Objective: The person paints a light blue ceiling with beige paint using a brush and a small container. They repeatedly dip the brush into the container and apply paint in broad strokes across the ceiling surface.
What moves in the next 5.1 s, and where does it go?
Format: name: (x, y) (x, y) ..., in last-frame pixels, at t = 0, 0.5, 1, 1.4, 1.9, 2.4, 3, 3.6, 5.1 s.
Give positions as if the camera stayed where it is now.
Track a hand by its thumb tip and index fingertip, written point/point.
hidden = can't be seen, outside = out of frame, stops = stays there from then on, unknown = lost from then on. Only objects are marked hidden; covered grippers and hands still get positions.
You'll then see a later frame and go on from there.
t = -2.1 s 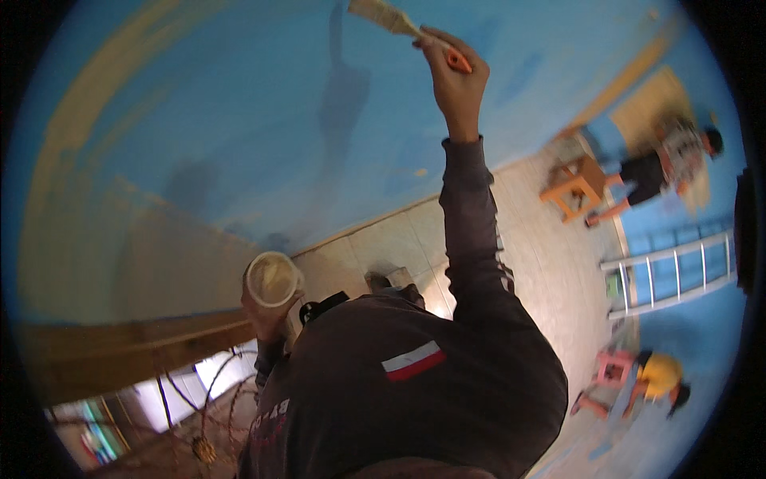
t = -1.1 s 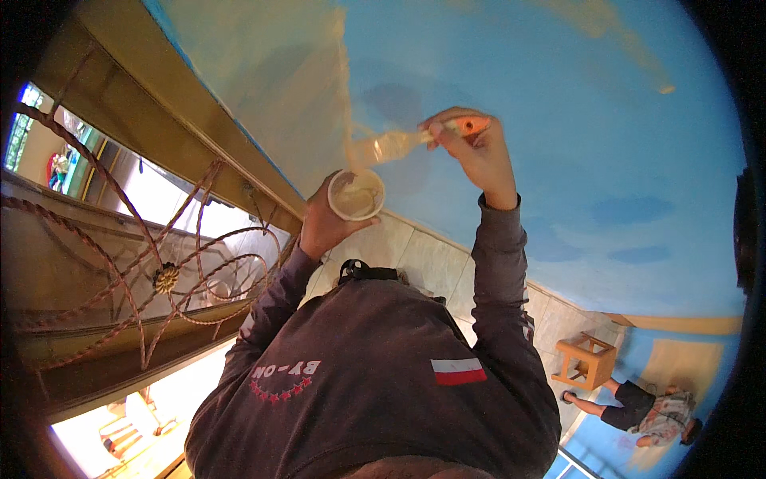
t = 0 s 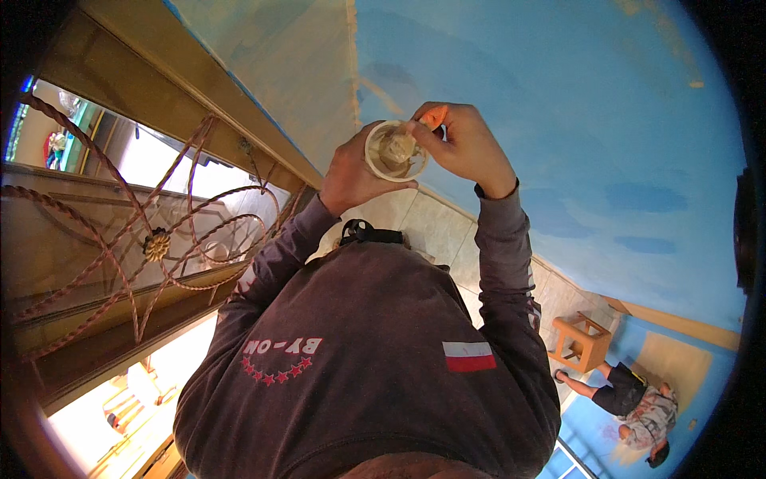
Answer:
paintbrush with orange handle: (416, 129) (430, 132) (439, 110) (438, 66) (438, 58) (442, 17) (442, 12) outside hidden
small plastic paint cup: (396, 151) (395, 149) (373, 111) (368, 61) (367, 52) (370, 24) (365, 24) outside (325, 109)
left hand: (414, 187)/(391, 124) (414, 182)/(390, 123) (400, 138)/(365, 93) (404, 82)/(363, 46) (398, 71)/(363, 37) (407, 40)/(366, 7) (397, 40)/(359, 11) outside (349, 127)/(316, 92)
right hand: (408, 128)/(417, 129) (433, 120)/(436, 125) (465, 106)/(455, 106) (467, 71)/(458, 66) (465, 61)/(456, 57) (474, 23)/(462, 20) (473, 14)/(460, 15) outside unknown

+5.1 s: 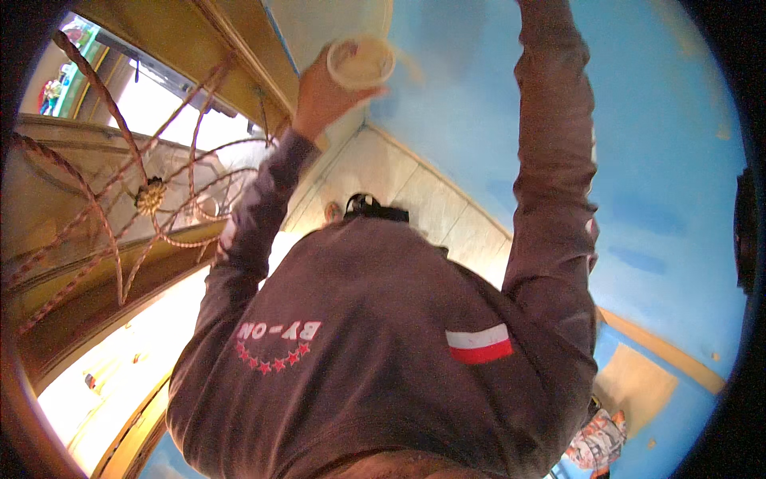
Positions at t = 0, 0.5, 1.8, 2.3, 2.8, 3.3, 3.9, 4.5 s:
paintbrush with orange handle: hidden outside hidden outside (648, 26) (684, 112) (693, 160) (694, 206)
small plastic paint cup: (360, 65) (365, 73) (420, 12) (417, 13) (448, 25) (463, 33) (468, 34) (458, 32)
left hand: (383, 87)/(353, 45) (389, 94)/(359, 55) (443, 36)/outside (441, 37)/outside (469, 54)/(444, 9) (481, 63)/(463, 19) (483, 65)/(467, 17) (474, 62)/(455, 13)

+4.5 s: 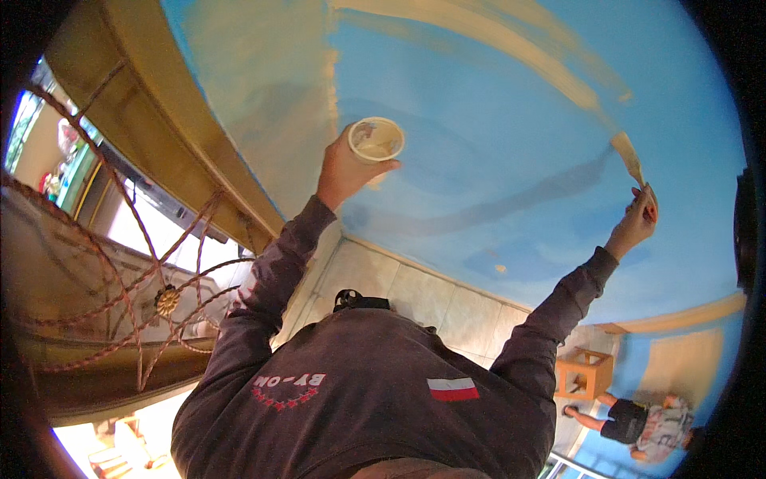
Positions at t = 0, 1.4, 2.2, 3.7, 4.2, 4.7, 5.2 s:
paintbrush with orange handle: (638, 177) outside outside (583, 76) (632, 136) (573, 129) (367, 26)
small plastic paint cup: (376, 143) (356, 160) (348, 155) hidden (402, 157) (383, 174) (336, 196)
left hand: (394, 164)/(371, 127) (378, 182)/(351, 145) (370, 176)/(343, 142) unknown
right hand: (644, 186)/(643, 180) outside outside (595, 91)/(593, 84) (643, 153)/(641, 145) (582, 144)/(578, 133) (372, 32)/(377, 26)

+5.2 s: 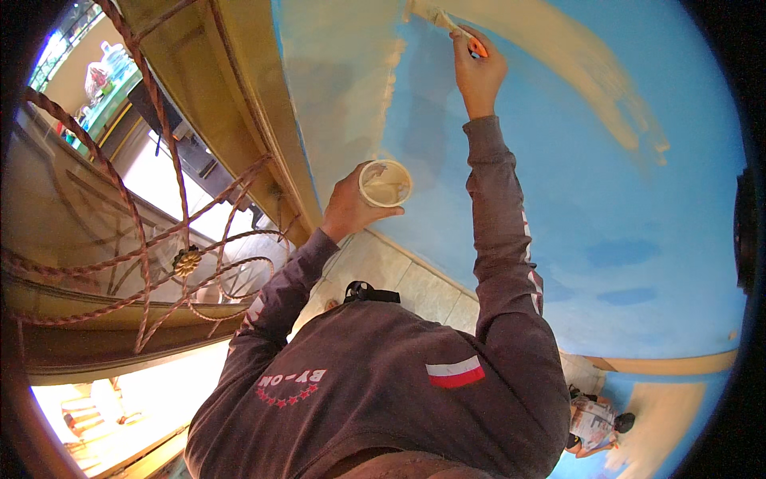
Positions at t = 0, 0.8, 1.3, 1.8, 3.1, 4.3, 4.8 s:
paintbrush with orange handle: (452, 26) (458, 36) (505, 64) (555, 99) (655, 225) (462, 120) (425, 167)
small plastic paint cup: (385, 184) (371, 182) (391, 182) (407, 182) (446, 189) (400, 176) (396, 179)
left hand: (401, 212)/(380, 165) (387, 209)/(368, 163) (404, 211)/(388, 164) (419, 212)/(405, 163) (455, 220)/(446, 170) (416, 205)/(394, 156) (411, 209)/(391, 159)
right hand: (457, 34)/(461, 29) (464, 44)/(469, 39) (512, 74)/(515, 68) (562, 112)/(564, 107) (660, 242)/(660, 236) (482, 126)/(478, 121) (435, 164)/(433, 161)

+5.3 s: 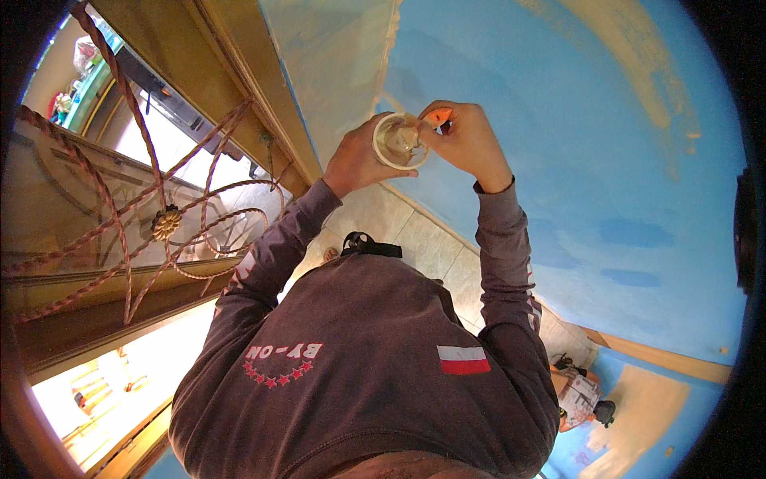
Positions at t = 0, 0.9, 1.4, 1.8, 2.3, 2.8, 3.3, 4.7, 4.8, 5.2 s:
paintbrush with orange handle: (421, 126) (451, 139) (455, 148) (457, 142) (454, 142) (454, 142) (459, 149) (461, 144) (460, 146) (463, 163)
small plastic paint cup: (401, 141) (394, 130) (400, 134) (403, 129) (402, 126) (401, 126) (404, 127) (409, 123) (409, 126) (416, 142)
left hand: (416, 175)/(398, 118) (411, 161)/(390, 110) (415, 165)/(393, 116) (417, 161)/(400, 113) (419, 158)/(398, 109) (417, 158)/(396, 107) (417, 158)/(400, 110) (425, 152)/(406, 105) (425, 155)/(407, 108) (430, 173)/(414, 123)
right hand: (422, 124)/(424, 123) (465, 139)/(462, 135) (468, 150)/(467, 145) (470, 147)/(469, 142) (465, 147)/(465, 141) (468, 149)/(467, 142) (472, 155)/(471, 148) (472, 152)/(473, 143) (469, 155)/(470, 146) (467, 173)/(469, 164)

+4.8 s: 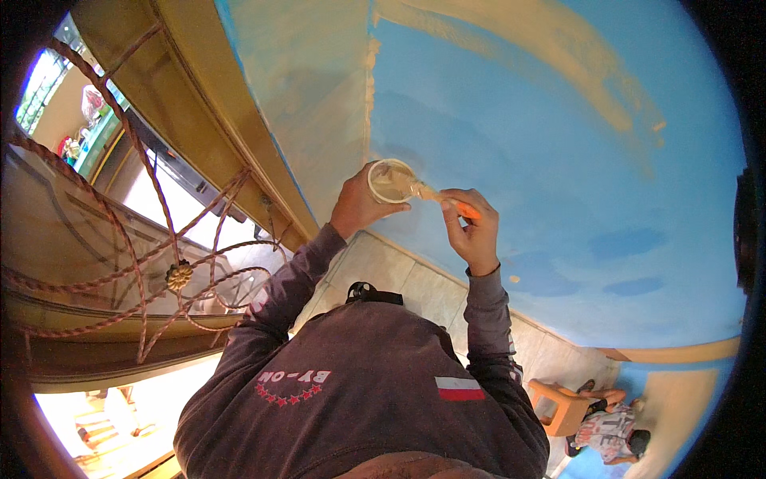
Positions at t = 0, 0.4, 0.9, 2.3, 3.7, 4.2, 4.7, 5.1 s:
paintbrush with orange handle: (436, 195) (441, 211) (447, 219) (453, 152) (420, 40) (505, 78) (561, 118) (578, 134)
small plastic paint cup: (391, 182) (400, 197) (407, 202) (390, 141) (390, 73) (393, 83) (399, 90) (403, 93)
left hand: (408, 208)/(388, 166) (415, 224)/(396, 179) (420, 230)/(404, 184) (415, 161)/(388, 127) (416, 83)/(391, 66) (414, 93)/(388, 74) (423, 103)/(394, 80) (427, 108)/(397, 82)
right hand: (445, 202)/(445, 194) (446, 219)/(446, 211) (453, 226)/(455, 218) (472, 156)/(469, 151) (426, 48)/(431, 41) (513, 91)/(517, 85) (572, 133)/(572, 126) (589, 152)/(589, 145)

